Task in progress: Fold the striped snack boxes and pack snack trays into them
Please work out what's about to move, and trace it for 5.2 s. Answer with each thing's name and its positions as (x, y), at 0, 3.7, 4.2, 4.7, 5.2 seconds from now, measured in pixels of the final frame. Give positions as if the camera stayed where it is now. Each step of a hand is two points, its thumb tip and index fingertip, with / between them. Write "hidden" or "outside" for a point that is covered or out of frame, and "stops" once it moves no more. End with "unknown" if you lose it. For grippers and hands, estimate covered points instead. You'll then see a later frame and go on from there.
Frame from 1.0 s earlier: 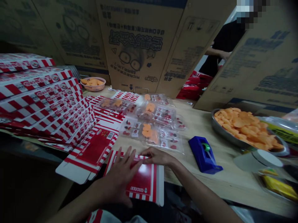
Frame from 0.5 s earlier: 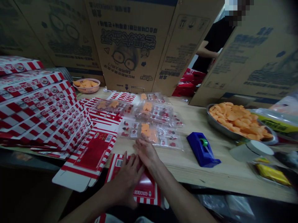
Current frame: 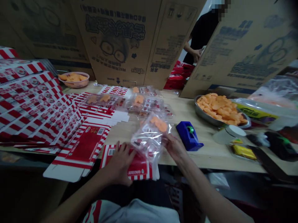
red striped snack box: (130, 163) (149, 178) (148, 216) (148, 211) (148, 210)
clear wrapped snack tray: (151, 133) (142, 165) hidden hidden hidden
right hand: (165, 132)/(166, 135) (153, 169)/(153, 165) (154, 174)/(153, 171) (154, 170)/(155, 170) (157, 174)/(158, 171)

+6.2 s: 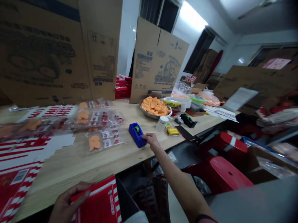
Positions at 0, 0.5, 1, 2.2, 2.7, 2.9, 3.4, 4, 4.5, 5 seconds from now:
red striped snack box: (97, 204) outside outside outside outside hidden hidden hidden hidden hidden
red striped snack box: (12, 192) (12, 192) (12, 192) (12, 192) (12, 192) (12, 192) (12, 192) outside outside (56, 205)
left hand: (91, 189)/(89, 188) (93, 190)/(90, 189) (99, 192)/(96, 191) (62, 219)/(87, 194) unknown
right hand: (141, 133)/(143, 138) (146, 141)/(148, 143) (117, 174)/(121, 175) (92, 198)/(102, 189) unknown

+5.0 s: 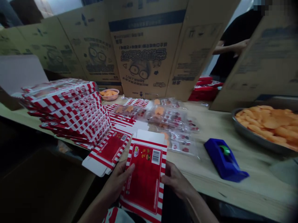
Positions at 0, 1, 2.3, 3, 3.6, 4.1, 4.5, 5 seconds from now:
red striped snack box: (145, 175) (154, 206) (156, 213) (157, 213) (164, 193) (140, 192) (135, 208) (134, 216)
left hand: (135, 164)/(140, 162) (144, 176)/(136, 154) (149, 175)/(149, 179) (150, 179)/(149, 177) (160, 170)/(158, 164) (159, 161)/(157, 161) (162, 178)/(161, 177) (161, 189)/(162, 187)
right hand: (160, 179)/(150, 160) (173, 181)/(169, 169) (167, 182)/(170, 184) (184, 185)/(181, 177) (239, 165)/(239, 169) (239, 179)/(242, 183) (179, 191)/(184, 196) (159, 203)/(158, 196)

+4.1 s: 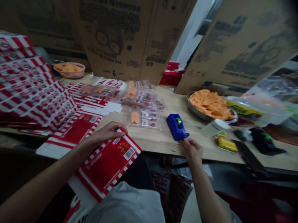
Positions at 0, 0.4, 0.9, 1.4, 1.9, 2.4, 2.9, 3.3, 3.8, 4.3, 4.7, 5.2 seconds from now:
red striped snack box: (107, 164) (103, 178) (101, 183) (115, 143) (120, 152) (105, 152) (110, 137) (116, 138) (115, 138) (126, 166) (124, 183) (120, 183)
clear wrapped snack tray: (145, 119) (145, 119) (145, 119) (145, 119) (145, 119) (144, 125) (150, 132) (149, 129) hidden hidden hidden hidden
left hand: (126, 136)/(125, 136) (128, 149)/(129, 148) (126, 157)/(128, 155) (92, 128)/(89, 125) (112, 174)/(127, 139) (103, 169)/(114, 138) (114, 149)/(116, 124) (121, 153)/(122, 127) (121, 151)/(121, 127) (123, 155)/(114, 136) (123, 160)/(120, 155) (116, 154)/(116, 147)
right hand: (182, 139)/(184, 141) (141, 155)/(145, 158) (124, 168)/(125, 163) (130, 140)/(128, 136) (130, 130)/(129, 132) (135, 115)/(133, 116) (138, 122)/(136, 120) (143, 122)/(140, 117) (133, 132)/(132, 131) (139, 148)/(142, 140) (140, 158)/(139, 158) (136, 155)/(134, 153)

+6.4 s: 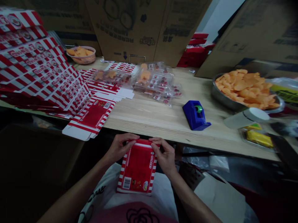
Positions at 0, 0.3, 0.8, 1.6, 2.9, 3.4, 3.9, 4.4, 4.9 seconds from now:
red striped snack box: (138, 166) (138, 162) (142, 158) (143, 169) (146, 149) hidden outside stops
red striped snack box: (91, 116) (91, 116) (91, 116) (91, 116) (91, 116) (91, 116) (91, 116) (99, 118) (102, 117)
left hand: (136, 141)/(139, 139) (138, 138)/(135, 139) (142, 138)/(139, 137) (144, 141)/(143, 141) unknown
right hand: (152, 144)/(151, 146) (199, 124)/(197, 122) (206, 119)/(206, 121) (205, 131)/(205, 134) (145, 136)/(154, 136) (142, 106)/(139, 108) (114, 112)/(117, 117) (94, 100)/(95, 100) (97, 93)/(102, 97)

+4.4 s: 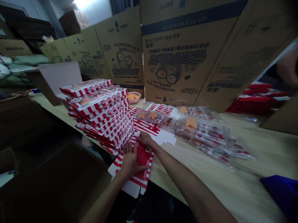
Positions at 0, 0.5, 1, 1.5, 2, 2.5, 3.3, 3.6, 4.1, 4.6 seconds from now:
red striped snack box: (139, 160) (152, 168) (187, 200) (196, 205) outside outside outside outside outside outside
left hand: (147, 165)/(135, 142) (153, 166)/(147, 155) (180, 189)/(178, 178) (185, 208)/(188, 208) (181, 202)/(177, 176) (182, 196)/(179, 191) (189, 202)/(186, 192) (189, 202)/(186, 188) (186, 202)/(187, 199) (189, 209)/(193, 210)
right hand: (137, 138)/(138, 138) (152, 143)/(154, 146) (213, 206)/(198, 181) (220, 204)/(215, 195) (219, 219)/(215, 197) (220, 216)/(221, 211) (210, 208)/(206, 197) (205, 203)/(207, 207) outside/(213, 217) outside/(218, 222)

